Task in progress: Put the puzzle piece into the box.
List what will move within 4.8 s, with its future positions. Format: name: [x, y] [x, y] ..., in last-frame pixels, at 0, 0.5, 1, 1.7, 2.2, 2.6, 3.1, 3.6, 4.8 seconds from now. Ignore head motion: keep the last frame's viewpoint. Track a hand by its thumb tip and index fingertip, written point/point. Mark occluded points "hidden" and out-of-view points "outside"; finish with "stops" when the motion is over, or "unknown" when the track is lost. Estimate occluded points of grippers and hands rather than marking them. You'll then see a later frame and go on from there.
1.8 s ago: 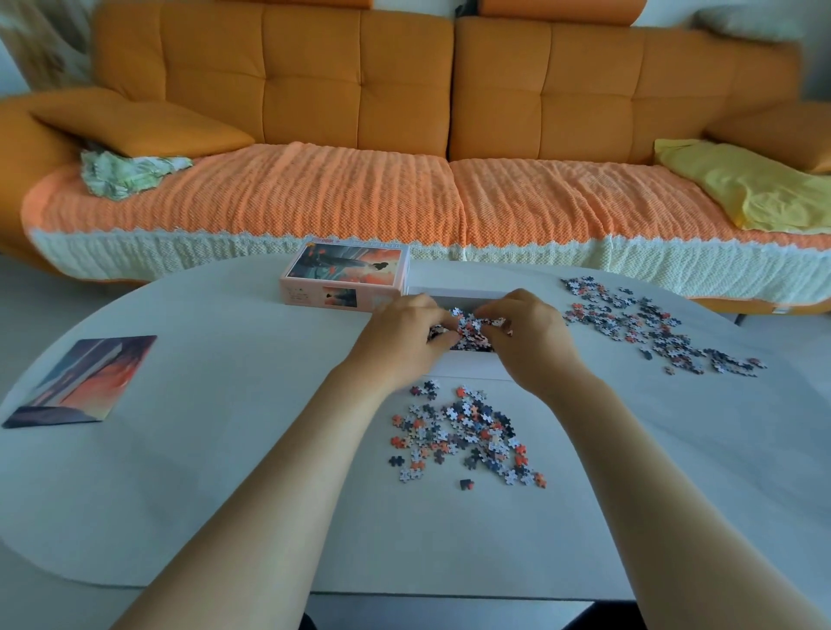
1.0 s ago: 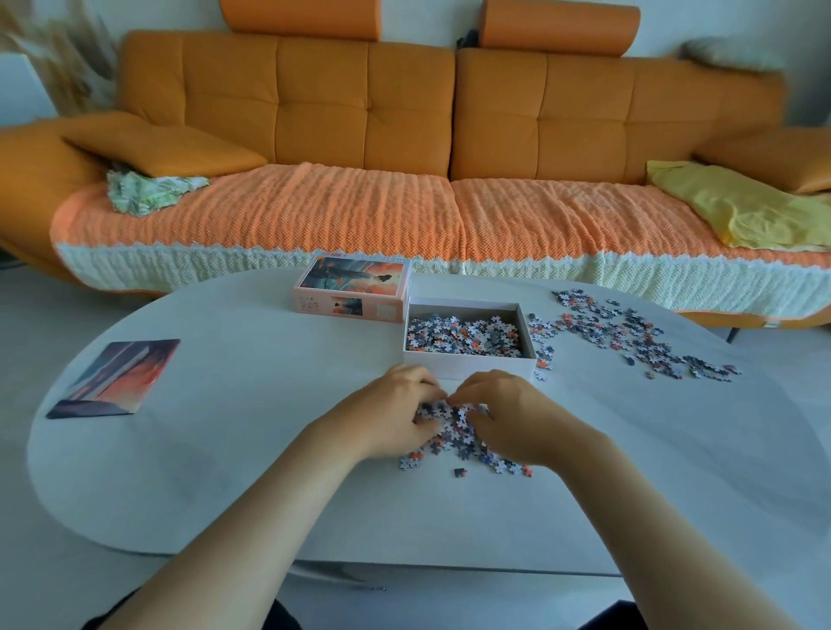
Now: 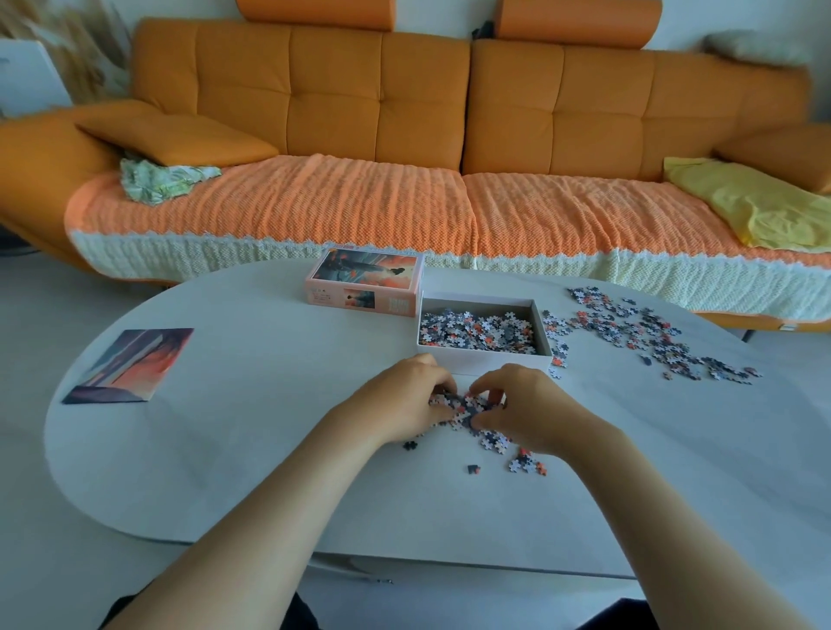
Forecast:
handful of puzzle pieces: [462, 405] [468, 368] [483, 327] hidden hidden hidden hidden hidden hidden
handful of puzzle pieces: [496, 443] [496, 443] [496, 443] [496, 443] [496, 443] [491, 438] [482, 433] [479, 425] [497, 325]
left hand: [457, 409]/[458, 389] [464, 371]/[467, 358] [472, 326]/[476, 318] [440, 376]/[451, 373] [433, 416]/[445, 386] [494, 465]/[483, 387] [426, 432]/[444, 399] [471, 449]/[463, 383] [488, 330]/[489, 316]
right hand: [471, 418]/[466, 390] [491, 378]/[487, 375] [500, 323]/[491, 330] [479, 384]/[456, 379] [504, 412]/[484, 380] [519, 448]/[500, 413] [520, 471]/[508, 418] [476, 463]/[483, 380] [506, 328]/[494, 319]

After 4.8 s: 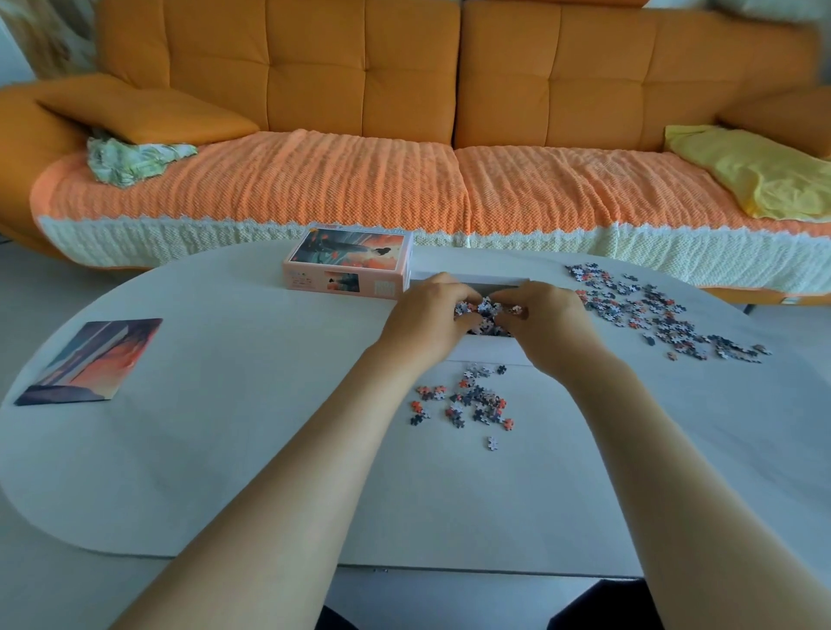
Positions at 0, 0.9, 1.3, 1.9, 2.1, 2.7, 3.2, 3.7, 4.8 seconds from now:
handful of puzzle pieces: [473, 401] [473, 401] [473, 401] [476, 413] [469, 411] [461, 399] [471, 345] [497, 312] hidden
left hand: [480, 313]/[480, 298] [439, 391]/[443, 366] [445, 399]/[449, 368] [467, 435]/[463, 369] [445, 429]/[455, 385] [459, 408]/[465, 380] [475, 349]/[475, 342] [483, 314]/[491, 301] [468, 428]/[466, 397]
right hand: [499, 311]/[486, 300] [509, 384]/[461, 366] [535, 372]/[495, 365] [507, 436]/[498, 393] [477, 445]/[482, 378] [467, 415]/[466, 392] [479, 359]/[484, 357] [516, 307]/[508, 297] [491, 399]/[467, 389]

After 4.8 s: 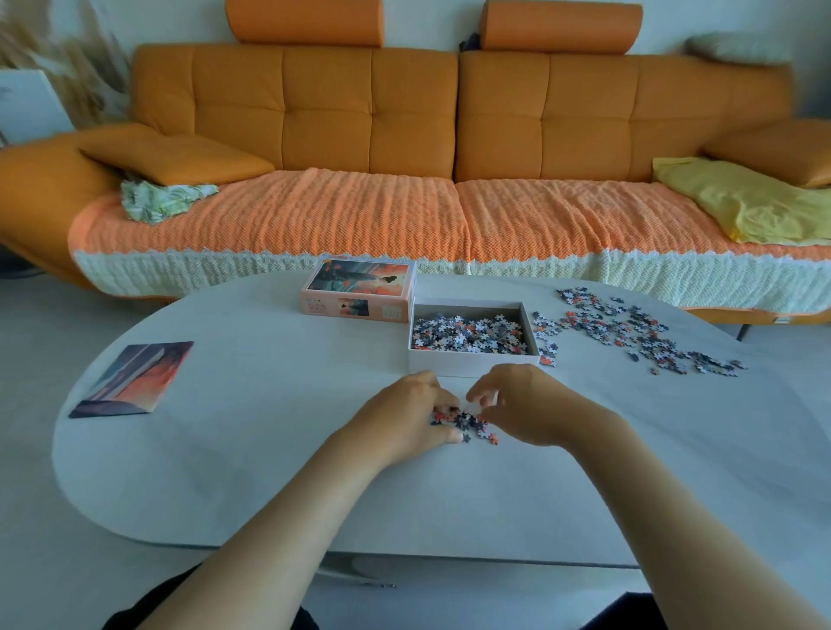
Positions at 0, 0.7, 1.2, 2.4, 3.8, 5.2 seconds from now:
small bunch of puzzle pieces: [465, 422] [460, 414] [457, 403] [457, 384] hidden hidden
few puzzle pieces: hidden hidden hidden [452, 415] [453, 415] [426, 334]
left hand: [467, 434]/[465, 407] [444, 420]/[449, 405] [458, 416]/[448, 409] [455, 383]/[454, 386] [454, 424]/[452, 407] [432, 331]/[436, 332]
right hand: [487, 408]/[466, 400] [470, 421]/[464, 394] [459, 428]/[455, 397] [466, 390]/[462, 391] [456, 420]/[456, 419] [454, 416]/[446, 407]

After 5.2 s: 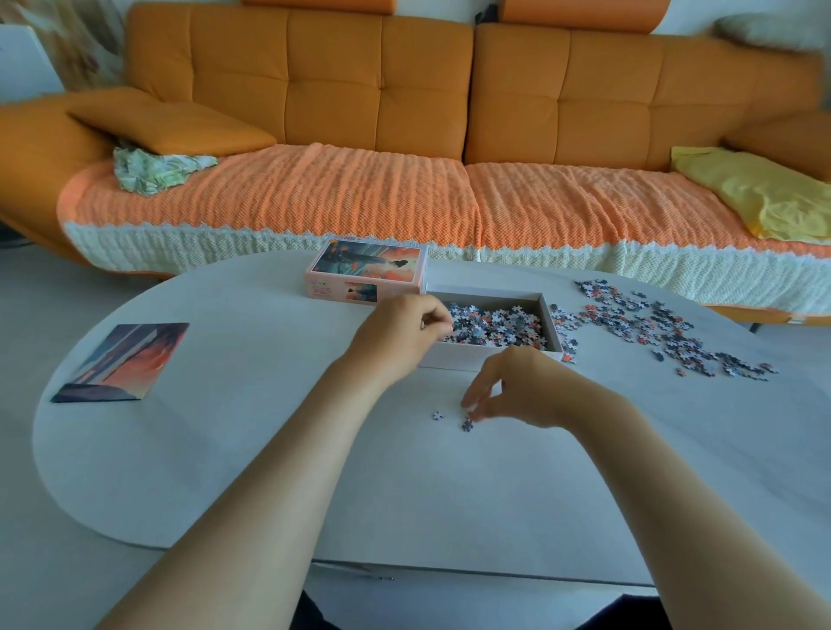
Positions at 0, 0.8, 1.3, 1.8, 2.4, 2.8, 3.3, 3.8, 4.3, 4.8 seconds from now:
light puzzle piece: [436, 416] [437, 415] [446, 331] hidden hidden hidden hidden hidden hidden hidden
dark puzzle piece: [467, 425] [467, 429] [495, 331] hidden hidden hidden hidden hidden hidden hidden
pile of puzzle pieces: [654, 331] [654, 331] [654, 331] [654, 331] [654, 331] [637, 328] [638, 336] [634, 339] [616, 369] [562, 429]
left hand: [449, 322]/[453, 323] [443, 417]/[447, 412] [447, 333]/[452, 330] [481, 341]/[467, 304] [611, 360]/[617, 320] [628, 353]/[587, 303] [641, 331]/[602, 291] [649, 345]/[634, 302] [638, 376]/[633, 341] [592, 439]/[593, 407]
right hand: [469, 415]/[462, 405] [469, 431]/[459, 429] [499, 329]/[496, 329] [505, 336]/[517, 317] [607, 353]/[608, 324] [661, 358]/[670, 330] [695, 349]/[710, 329] [662, 345]/[663, 313] [647, 370]/[635, 342] [589, 417]/[569, 401]

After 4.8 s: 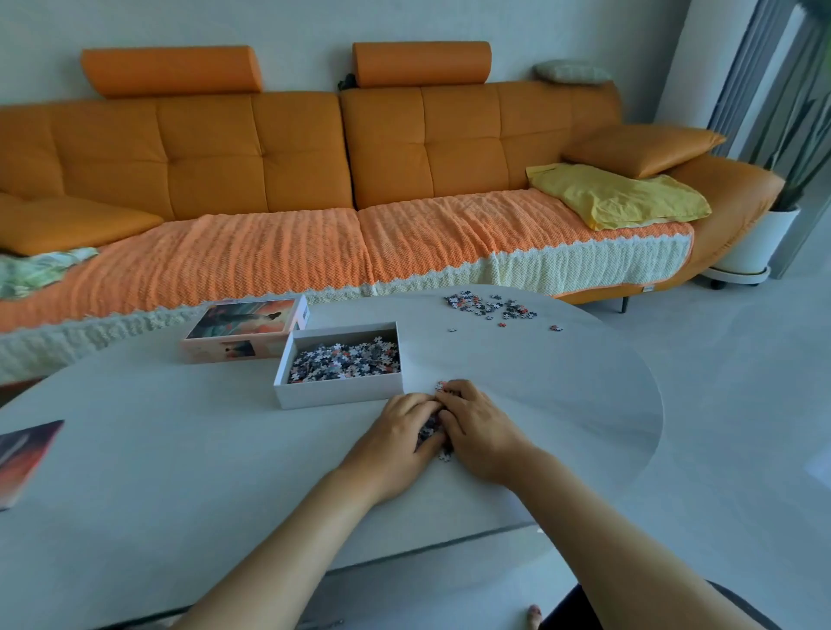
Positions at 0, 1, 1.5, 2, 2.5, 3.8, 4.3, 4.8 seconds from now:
pile of puzzle pieces: [434, 426] [399, 441] [336, 463] [345, 453] stops
handful of puzzle pieces: hidden hidden hidden hidden [345, 425] [340, 360] hidden hidden
left hand: [444, 426]/[446, 399] [359, 397]/[348, 353] [347, 479]/[333, 410] [338, 452]/[335, 400] [334, 429]/[344, 416] [334, 381]/[335, 351] [324, 390]/[325, 378] [316, 444]/[319, 399]
right hand: [442, 409]/[432, 400] [405, 414]/[423, 378] [347, 428]/[348, 414] [359, 397]/[346, 387] [349, 434]/[349, 416] [340, 370]/[343, 345] [348, 379]/[331, 380] [338, 434]/[338, 398]

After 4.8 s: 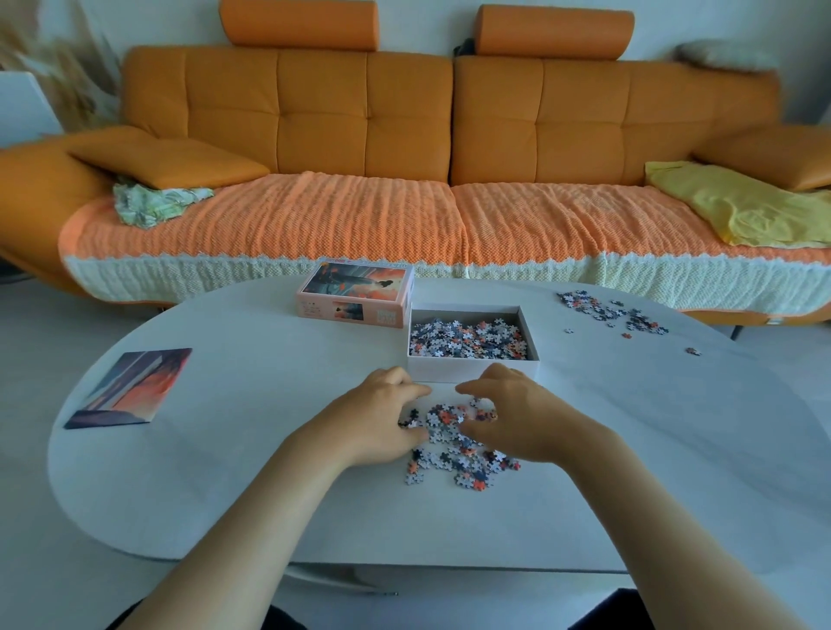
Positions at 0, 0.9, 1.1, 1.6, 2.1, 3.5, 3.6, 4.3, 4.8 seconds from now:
handful of puzzle pieces: [447, 418] [457, 347] [465, 326] hidden hidden hidden hidden hidden hidden
handful of puzzle pieces: hidden [456, 419] [456, 419] [456, 419] [456, 419] [453, 418] [453, 417] [462, 330] [466, 341]
left hand: [434, 427]/[435, 380] [447, 349]/[455, 340] [448, 329]/[453, 317] [451, 358]/[457, 346] [454, 418]/[453, 381] [447, 420]/[455, 403] [447, 420]/[453, 406] [450, 329]/[452, 320] [459, 358]/[464, 339]
right hand: [459, 422]/[455, 383] [471, 354]/[467, 350] [482, 324]/[479, 318] [465, 352]/[458, 355] [470, 399]/[450, 389] [455, 433]/[458, 402] [460, 429]/[458, 406] [484, 329]/[478, 321] [484, 350]/[466, 350]

